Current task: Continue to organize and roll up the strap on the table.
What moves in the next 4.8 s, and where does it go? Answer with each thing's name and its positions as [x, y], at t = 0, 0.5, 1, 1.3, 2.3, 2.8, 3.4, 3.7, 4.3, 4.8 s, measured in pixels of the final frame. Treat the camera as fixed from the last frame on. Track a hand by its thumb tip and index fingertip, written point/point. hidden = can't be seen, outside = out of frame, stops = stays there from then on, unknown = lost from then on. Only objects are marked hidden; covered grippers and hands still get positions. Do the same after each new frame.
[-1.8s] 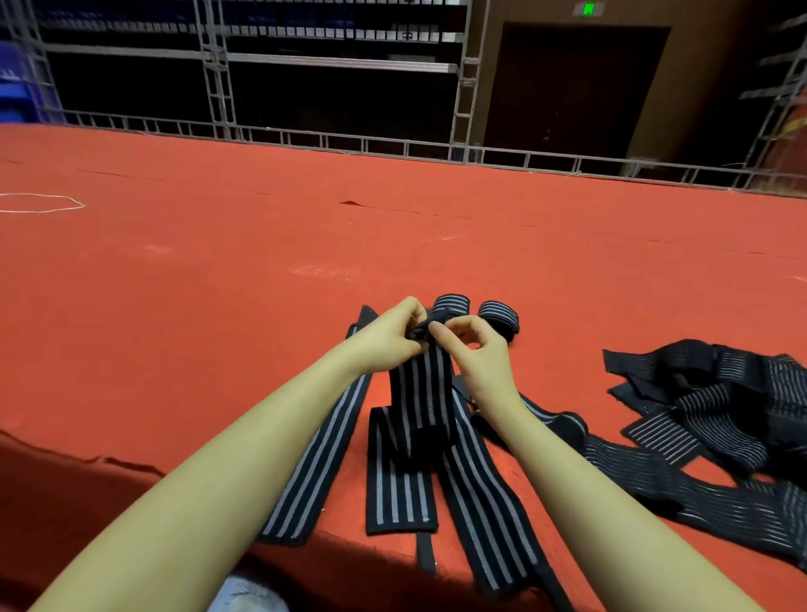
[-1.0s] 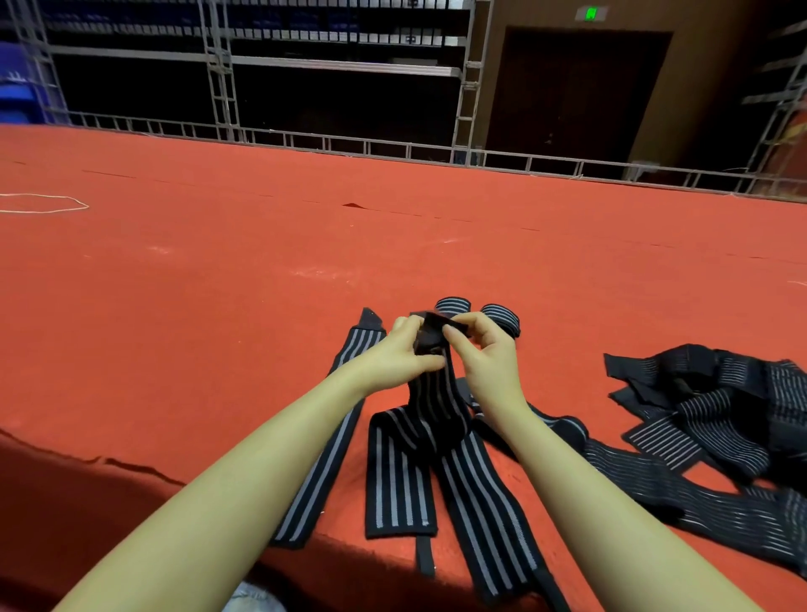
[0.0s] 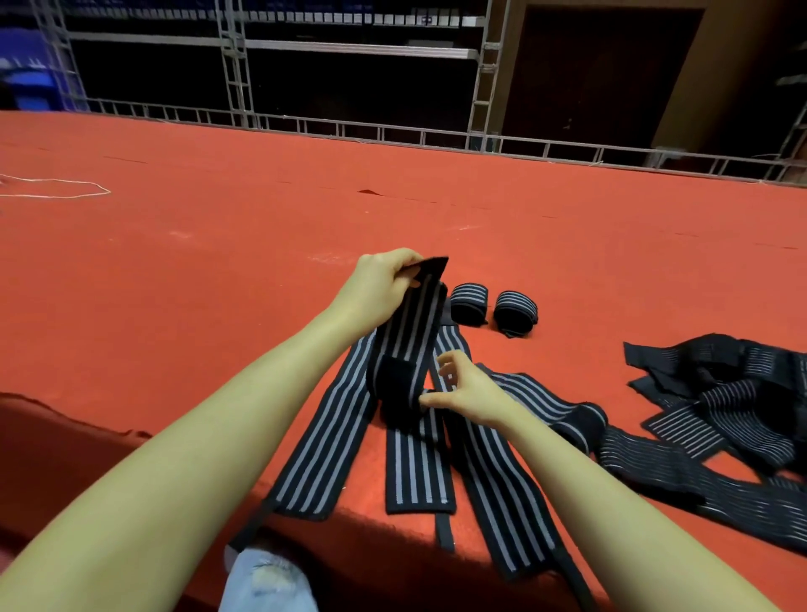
black strap with grey stripes: [406, 385] [415, 359] [400, 385] [381, 412] [396, 359] [410, 342] [456, 326] [472, 317] [482, 324] [469, 299]
black strap with grey stripes: [334, 423] [334, 423] [334, 423] [334, 423] [334, 423] [358, 335] [423, 310] [452, 337] [451, 360] [463, 324]
left hand: [408, 267]/[424, 264] [383, 256]/[397, 250] [390, 249]/[390, 250] [356, 285]/[356, 287] [366, 262]/[369, 259] [416, 220]/[421, 223] [480, 152]/[481, 154] [501, 138]/[496, 121] [513, 170]/[508, 194] [506, 109]/[493, 130]
right hand: [418, 397]/[432, 363] [429, 359]/[431, 366] [436, 327]/[439, 352] [437, 323]/[429, 330] [392, 284]/[395, 279] [428, 233]/[423, 229] [501, 177]/[491, 167] [520, 156]/[503, 135] [554, 140]/[530, 126] [514, 171]/[513, 162]

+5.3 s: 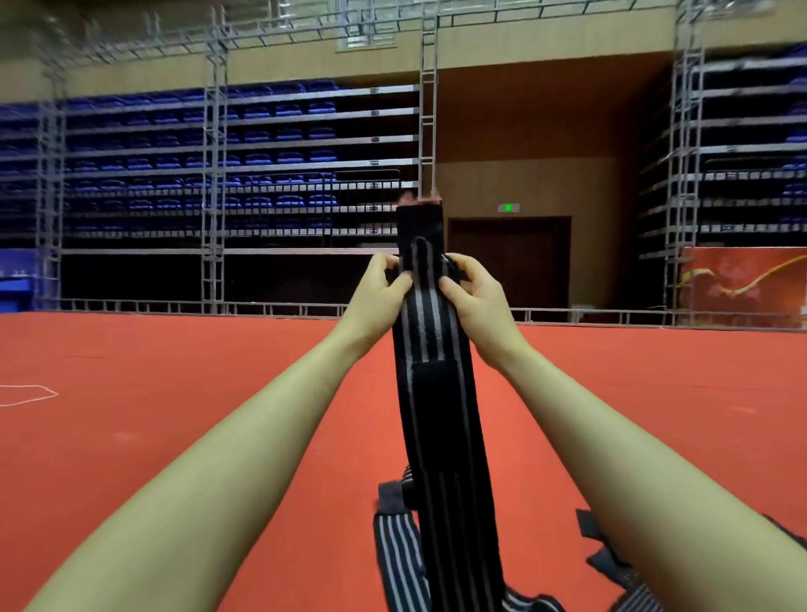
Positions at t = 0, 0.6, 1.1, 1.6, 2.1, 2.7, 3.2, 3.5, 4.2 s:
black strap with grey stripes: [441, 423] [480, 477] [460, 536] [452, 572] [432, 580] [434, 590] [429, 600] [426, 588] [431, 569]
black strap with grey stripes: [441, 435] [478, 486] [458, 548] [455, 606] outside outside outside outside [438, 610]
left hand: [413, 266]/[411, 265] [452, 323]/[440, 321] [446, 405]/[431, 407] [436, 495]/[425, 469] [424, 519]/[419, 491] [419, 529]/[420, 506] [414, 537]/[413, 508] [411, 512]/[420, 521] [424, 523]/[416, 512]
right hand: [441, 279]/[434, 264] [477, 344]/[456, 321] [463, 408]/[452, 407] [443, 501]/[445, 468] [430, 513]/[432, 492] [426, 524]/[431, 497] [425, 531]/[430, 505] [430, 541]/[432, 525] [431, 536]/[432, 504]

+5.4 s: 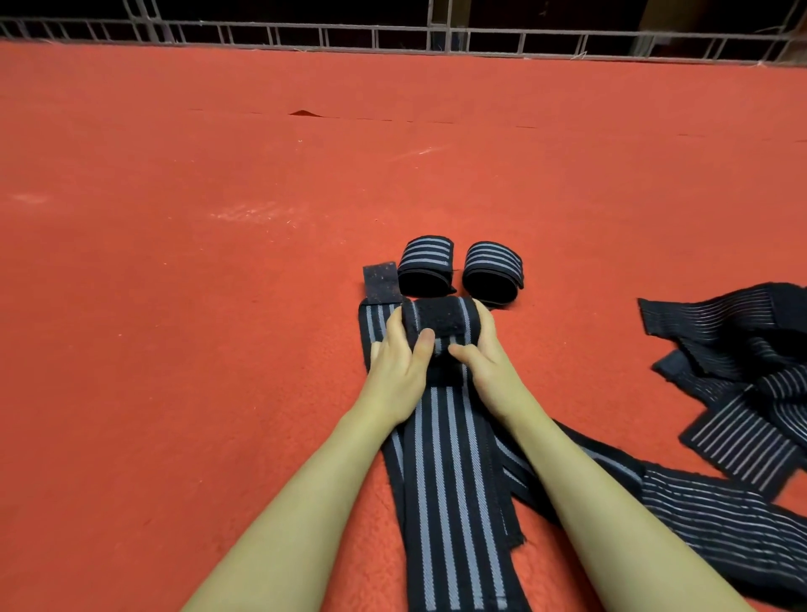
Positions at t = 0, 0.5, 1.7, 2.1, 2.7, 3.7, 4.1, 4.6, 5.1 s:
black strap with grey stripes: [443, 353] [442, 357] [431, 342] [445, 353] [426, 356] [475, 314] [558, 274] [576, 282] [580, 282]
black strap with grey stripes: [443, 353] [442, 357] [431, 342] [445, 353] [426, 356] [475, 314] [558, 274] [576, 282] [580, 282]
left hand: [427, 327]/[408, 299] [414, 355]/[434, 313] [425, 339]/[409, 304] [404, 364]/[420, 348] [428, 344]/[409, 312] [454, 295]/[476, 292] [524, 256]/[517, 260] [550, 280]/[543, 277] [551, 284]/[546, 272]
right hand: [448, 348]/[453, 300] [456, 321]/[453, 311] [453, 316]/[438, 307] [452, 340]/[447, 314] [432, 340]/[436, 313] [483, 309]/[488, 289] [555, 273]/[574, 251] [570, 278]/[587, 273] [601, 289]/[615, 281]

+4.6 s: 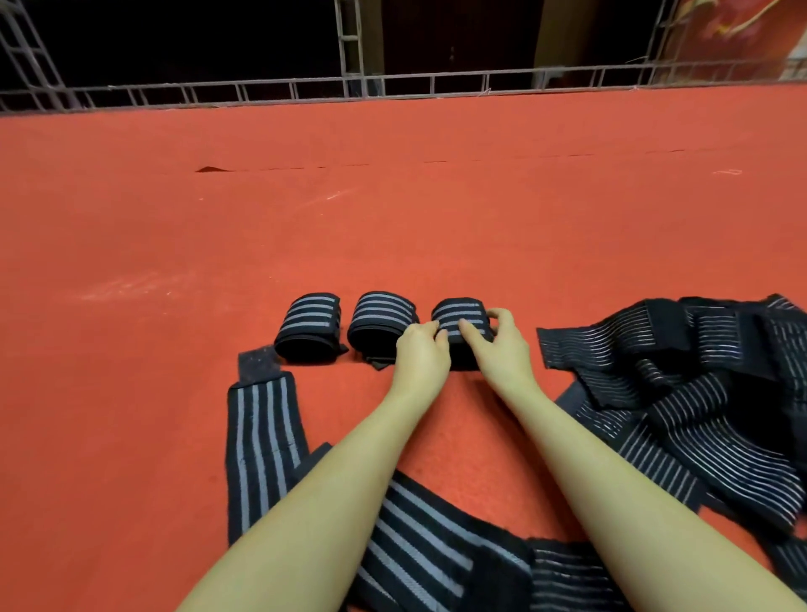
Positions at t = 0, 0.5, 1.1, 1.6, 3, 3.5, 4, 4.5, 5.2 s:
black strap with grey stripes: [441, 549] [441, 549] [426, 540] [419, 528] [341, 527] [226, 533] outside [244, 590] outside
left hand: [438, 327]/[435, 323] [433, 336]/[430, 322] [364, 489]/[354, 448] [360, 506]/[318, 446] [241, 391]/[244, 406] [113, 347]/[142, 364] outside [46, 408]/[84, 316] [259, 554]/[221, 376]
right hand: [460, 322]/[480, 312] [488, 332]/[503, 319] [400, 509]/[439, 464] [401, 490]/[415, 475] [281, 457]/[287, 440] [215, 480]/[176, 428] [297, 449]/[220, 465] [369, 496]/[316, 493] [342, 510]/[333, 548]

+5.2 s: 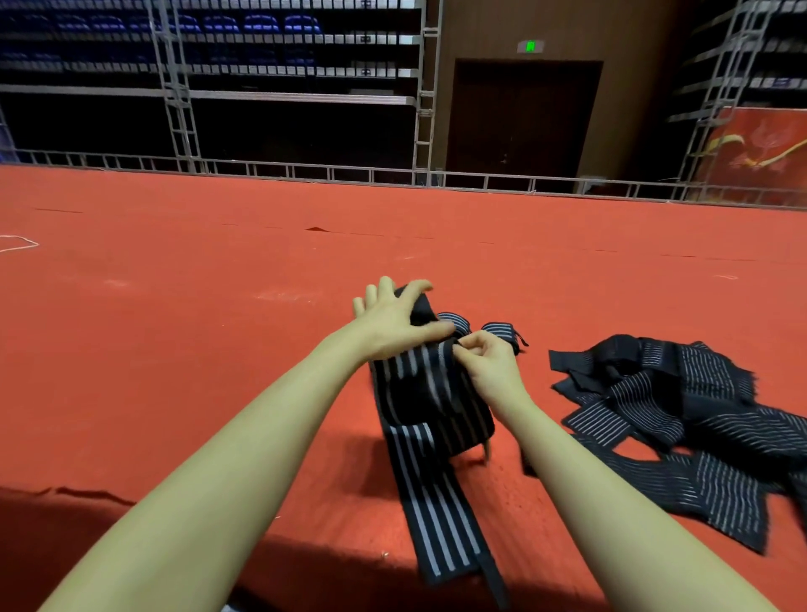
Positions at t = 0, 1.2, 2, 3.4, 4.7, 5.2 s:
black strap with grey stripes: [429, 391] [392, 383] [380, 387] [397, 334] [401, 351] [411, 350]
black strap with grey stripes: [429, 492] [429, 492] [410, 454] [465, 275] [434, 329] [423, 338]
left hand: [448, 327]/[432, 290] [345, 307]/[337, 298] [333, 317]/[342, 313] [378, 179]/[389, 175] [415, 240]/[418, 208] [412, 222]/[405, 233]
right hand: [454, 351]/[455, 352] [406, 330]/[405, 339] [371, 338]/[380, 342] [492, 141]/[494, 142] [428, 212]/[432, 205] [425, 229]/[437, 221]

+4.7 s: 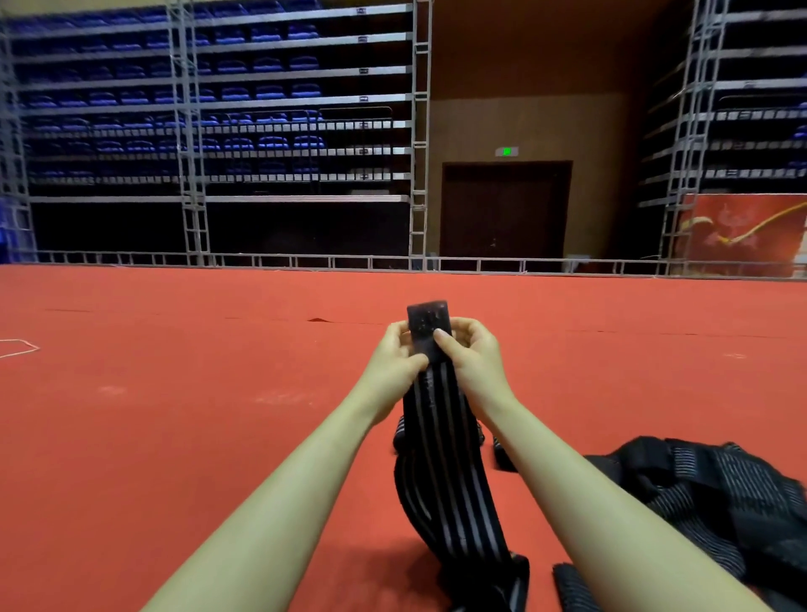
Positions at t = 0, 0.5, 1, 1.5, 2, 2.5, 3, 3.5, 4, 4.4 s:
black strap with grey stripes: [416, 486] [427, 485] [443, 438] [417, 401] [467, 390] [467, 458] [459, 465] [454, 450] [449, 425] [462, 441]
black strap with grey stripes: [451, 461] [440, 473] [450, 434] [459, 360] [475, 391] [469, 461] [460, 467] [454, 452] [451, 427] [464, 443]
left hand: [425, 360]/[426, 327] [421, 342]/[414, 353] [419, 272]/[415, 274] [436, 193]/[434, 190] [443, 240]/[450, 228] [427, 333]/[448, 325] [458, 333]/[439, 333] [443, 326]/[428, 313] [445, 313]/[440, 291] [426, 334]/[437, 323]
right hand: [436, 331]/[440, 323] [435, 349]/[446, 337] [447, 289]/[454, 288] [455, 213]/[473, 191] [476, 250]/[462, 228] [477, 339]/[459, 319] [473, 336]/[454, 329] [445, 354]/[450, 314] [471, 289]/[454, 289] [468, 319]/[450, 306]

